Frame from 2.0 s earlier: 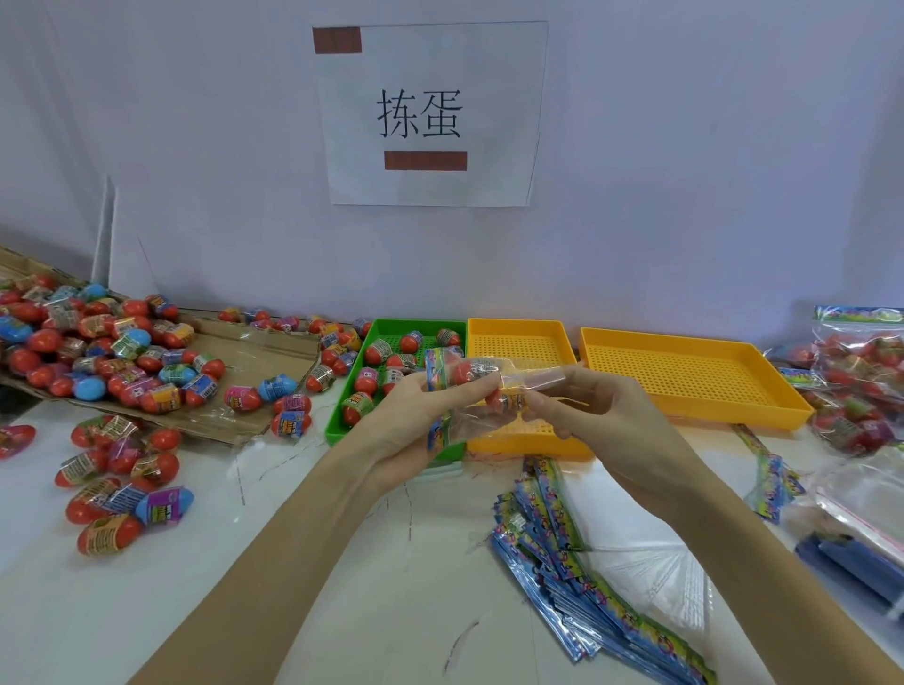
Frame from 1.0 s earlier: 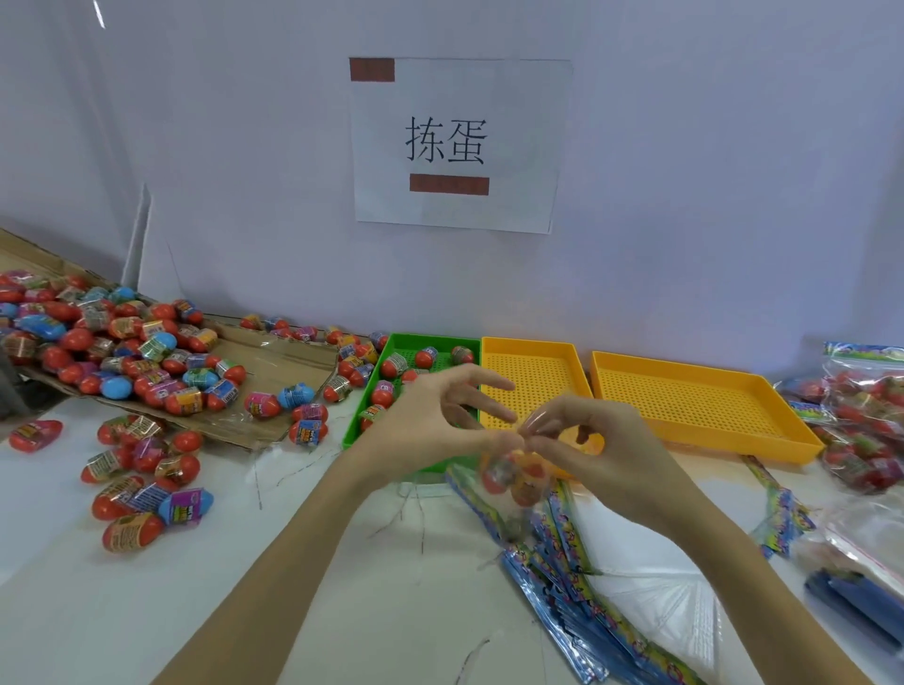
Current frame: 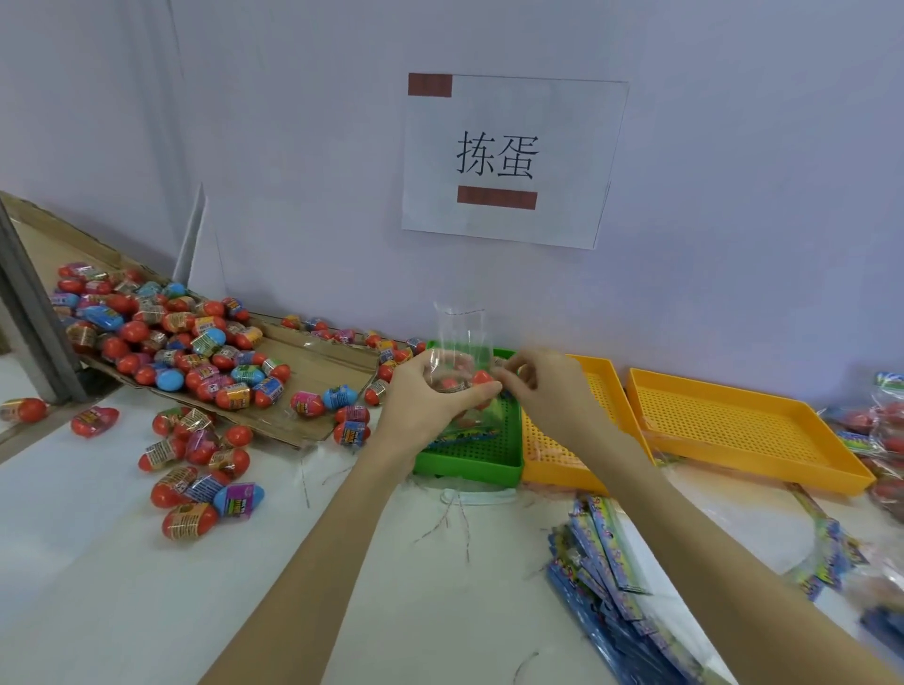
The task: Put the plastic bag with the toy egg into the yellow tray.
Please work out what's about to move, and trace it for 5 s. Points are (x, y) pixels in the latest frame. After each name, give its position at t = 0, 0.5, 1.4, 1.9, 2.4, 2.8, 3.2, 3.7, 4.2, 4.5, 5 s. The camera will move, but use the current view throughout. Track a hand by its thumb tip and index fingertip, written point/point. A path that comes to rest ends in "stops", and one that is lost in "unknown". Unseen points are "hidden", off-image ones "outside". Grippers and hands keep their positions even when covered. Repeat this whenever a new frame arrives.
clear plastic bag of toy eggs: (465, 376) (506, 402) (448, 393) (437, 380) (478, 408) (498, 406) (507, 413) (508, 414) (516, 412) (515, 415) (516, 420)
red toy egg with blue wrapper: hidden (570, 354) hidden hidden (466, 391) (498, 402) (502, 415) (500, 408) (504, 410) (502, 410) (512, 413)
red toy egg with barcode wrapper: hidden hidden hidden hidden (549, 368) (560, 361) (548, 385) (553, 389) (552, 401) (540, 413) (534, 426)
left hand: (496, 389)/(473, 364) (547, 428)/(529, 372) (452, 351)/(437, 351) (447, 349)/(416, 337) (516, 388)/(461, 337) (535, 412)/(512, 354) (527, 422)/(537, 363) (538, 422)/(530, 351) (546, 430)/(541, 364) (537, 424)/(535, 370) (528, 382)/(528, 372)
right hand: (496, 368)/(505, 373) (597, 356)/(597, 349) (540, 404)/(521, 388) (461, 428)/(456, 423) (540, 380)/(554, 354) (558, 380)/(559, 340) (549, 398)/(551, 370) (557, 403)/(550, 376) (556, 415)/(554, 386) (532, 430)/(531, 394) (570, 399)/(546, 401)

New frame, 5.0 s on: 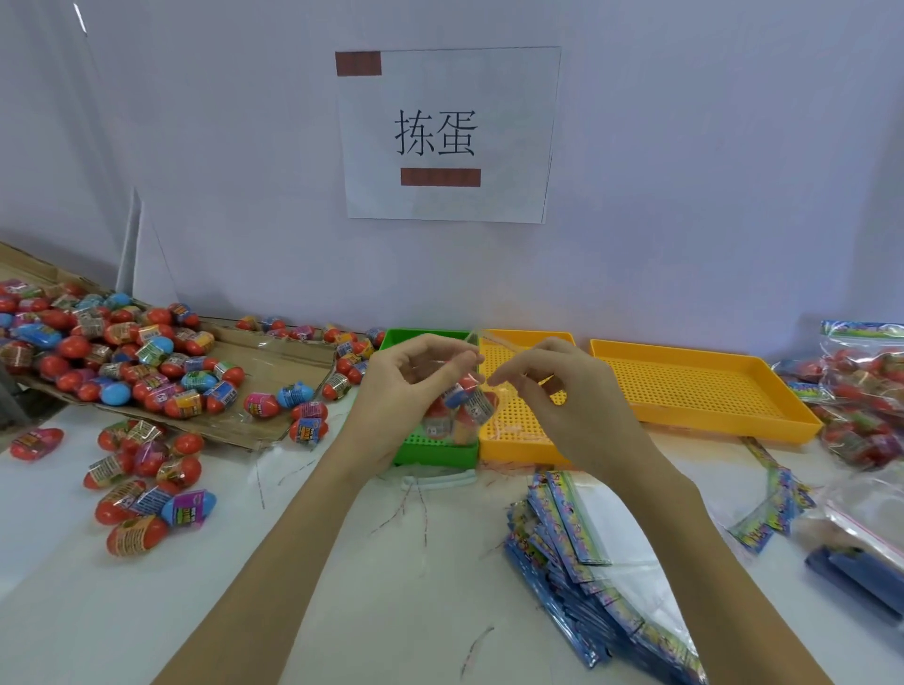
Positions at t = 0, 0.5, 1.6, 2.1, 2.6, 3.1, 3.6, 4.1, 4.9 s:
clear plastic bag of toy eggs: (462, 401) (489, 449) (492, 461) (486, 467) (484, 430) (483, 431) (479, 433) (476, 419) (497, 429)
red toy egg with blue wrapper: (458, 394) (480, 428) (484, 439) (481, 445) (471, 420) (473, 424) (466, 419) (460, 409) (484, 413)
red toy egg with barcode wrapper: (480, 405) (506, 450) (509, 456) (505, 462) (501, 419) (500, 425) (498, 420) (494, 410) (514, 411)
thin clear adhesive backing strip: hidden hidden hidden hidden (569, 361) (546, 342) hidden hidden hidden
left hand: (470, 361)/(472, 351) (492, 368)/(507, 376) (491, 381)/(507, 391) (490, 386)/(504, 398) (455, 366)/(472, 373) (460, 366)/(480, 367) (454, 363)/(474, 368) (447, 353)/(466, 354) (467, 366)/(479, 374)
right hand: (516, 375)/(490, 379) (512, 361)/(509, 354) (506, 383)/(504, 377) (504, 386)/(503, 385) (613, 347)/(611, 352) (536, 356)/(536, 331) (571, 374)/(561, 378) (534, 390)/(524, 392) (531, 372)/(526, 383)

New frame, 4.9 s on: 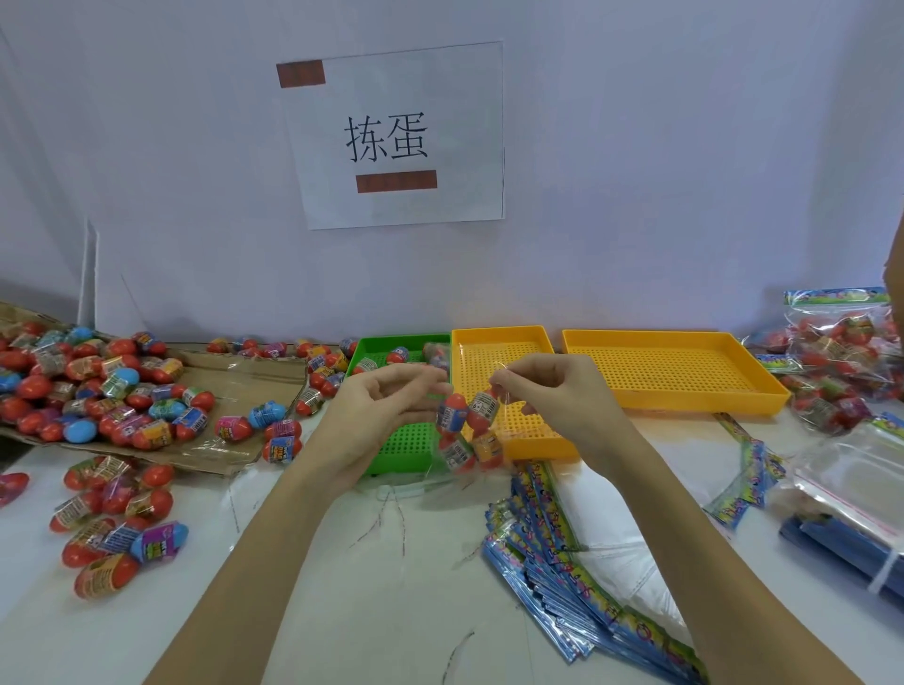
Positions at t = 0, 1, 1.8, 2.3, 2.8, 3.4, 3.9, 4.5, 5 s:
clear plastic bag of toy eggs: (466, 431) (467, 431) (460, 431) (446, 423) (449, 426) (447, 377) (472, 356) (454, 361) (466, 377)
red toy egg with blue wrapper: (452, 415) (450, 414) (442, 414) (424, 427) (425, 432) (440, 402) (452, 378) (460, 390) (467, 400)
left hand: (429, 371)/(445, 377) (423, 398)/(429, 382) (431, 396)/(428, 376) (433, 370)/(432, 370) (437, 367)/(435, 370) (402, 357)/(407, 362) (447, 398)/(426, 353) (434, 384)/(447, 354) (423, 351)/(406, 336)
right hand: (496, 370)/(493, 381) (511, 384)/(502, 374) (498, 390)/(498, 367) (507, 381)/(488, 386) (479, 385)/(477, 391) (477, 386)/(472, 386) (501, 366)/(496, 373) (513, 334)/(478, 388) (494, 390)/(481, 386)

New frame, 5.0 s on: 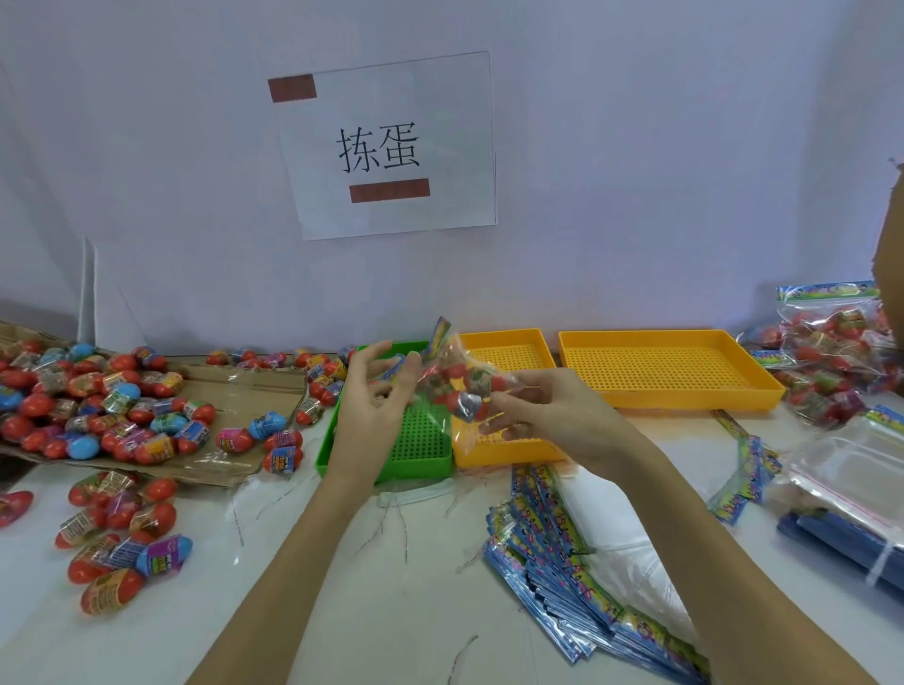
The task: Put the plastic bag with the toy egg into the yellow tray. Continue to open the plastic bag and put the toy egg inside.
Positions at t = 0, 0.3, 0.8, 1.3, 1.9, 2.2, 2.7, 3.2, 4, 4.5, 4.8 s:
clear plastic bag of toy eggs: (463, 383) (451, 396) (452, 401) hidden hidden hidden hidden hidden hidden hidden hidden
red toy egg with blue wrapper: (465, 405) (464, 425) (474, 426) hidden hidden hidden hidden hidden hidden hidden hidden
clear plastic bag with colorful header: hidden hidden hidden hidden hidden (606, 505) (606, 505) (620, 495) (543, 397) (499, 426) (491, 422)
left hand: (420, 359)/(403, 343) (417, 370)/(421, 374) (385, 358)/(404, 367) (382, 397)/(376, 388) (507, 435)/(503, 437) (436, 407)/(432, 408) (502, 446)/(510, 419) (492, 423)/(476, 356) (501, 393)/(489, 365) (480, 398)/(471, 421) (486, 397)/(465, 421)
right hand: (491, 395)/(479, 391) (489, 380)/(474, 399) (474, 407)/(471, 405) (582, 347)/(579, 326) (487, 397)/(466, 368) (543, 358)/(529, 368) (599, 458)/(632, 433) (633, 434)/(636, 432) (538, 355)/(523, 352) (519, 361)/(519, 352) (515, 383)/(510, 383)

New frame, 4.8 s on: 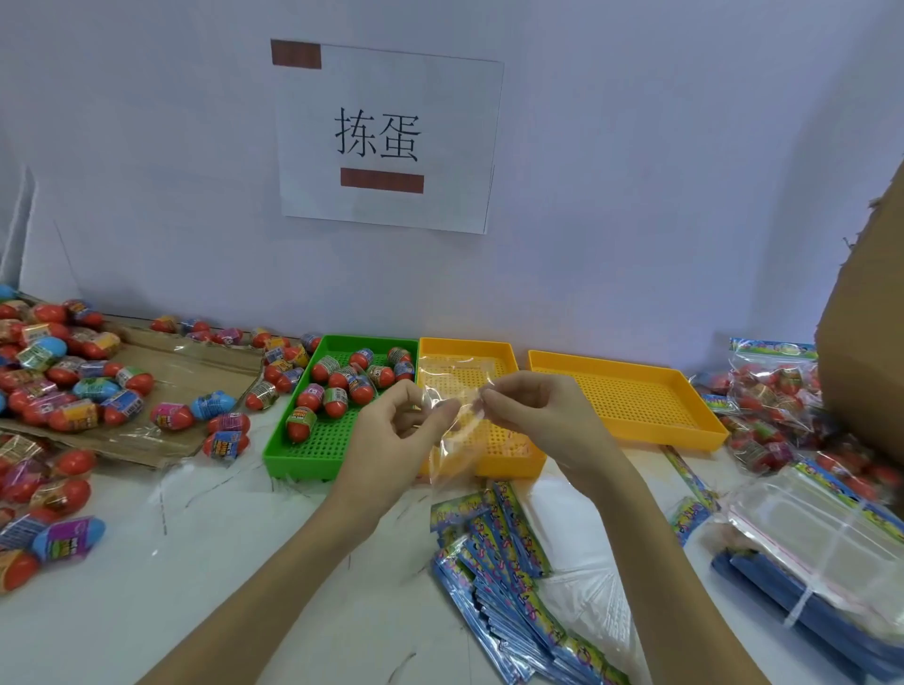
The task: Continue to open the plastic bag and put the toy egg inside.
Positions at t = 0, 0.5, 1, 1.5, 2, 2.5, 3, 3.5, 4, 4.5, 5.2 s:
clear plastic bag with colorful header: (459, 431) (437, 442) (439, 415) (427, 408) (419, 409) (395, 399) (401, 402) (421, 410) (441, 403) (430, 436) (421, 458)
left hand: (456, 405)/(430, 426) (465, 411)/(442, 400) (460, 436)/(439, 389) (443, 423)/(422, 380) (445, 410)/(415, 374) (426, 394)/(396, 380) (433, 402)/(406, 387) (442, 411)/(418, 392) (452, 420)/(439, 381) (437, 419)/(422, 381) (438, 416)/(430, 392)
right hand: (485, 394)/(480, 393) (483, 397)/(481, 394) (501, 385)/(478, 381) (455, 389)/(468, 385) (459, 409)/(456, 410) (540, 419)/(531, 442) (583, 395)/(584, 391) (457, 424)/(457, 382) (452, 392)/(461, 379) (463, 393)/(467, 398) (442, 405)/(450, 391)

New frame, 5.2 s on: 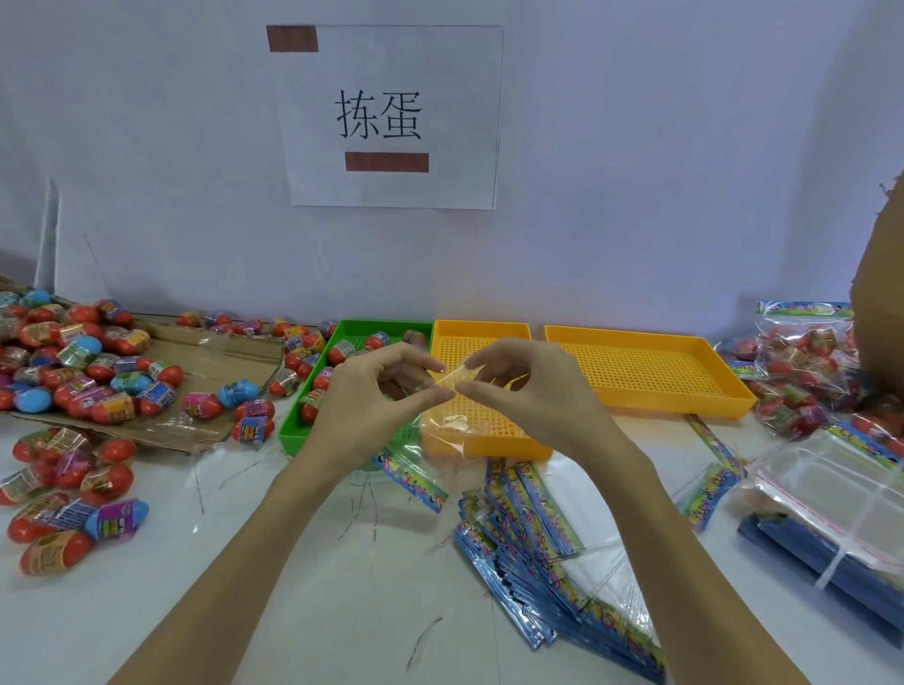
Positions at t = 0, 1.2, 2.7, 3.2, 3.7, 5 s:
clear plastic bag with colorful header: (436, 434) (448, 399) (412, 438) (413, 434) (413, 430) (399, 427)
red toy egg with green-gold wrapper: (312, 407) (312, 407) (312, 407) (385, 371) (466, 331) (441, 354)
left hand: (453, 393)/(444, 370) (451, 402)/(418, 422) (405, 408)/(399, 380) unknown
right hand: (456, 382)/(464, 369) (489, 374)/(482, 386) (329, 351)/(311, 352) unknown

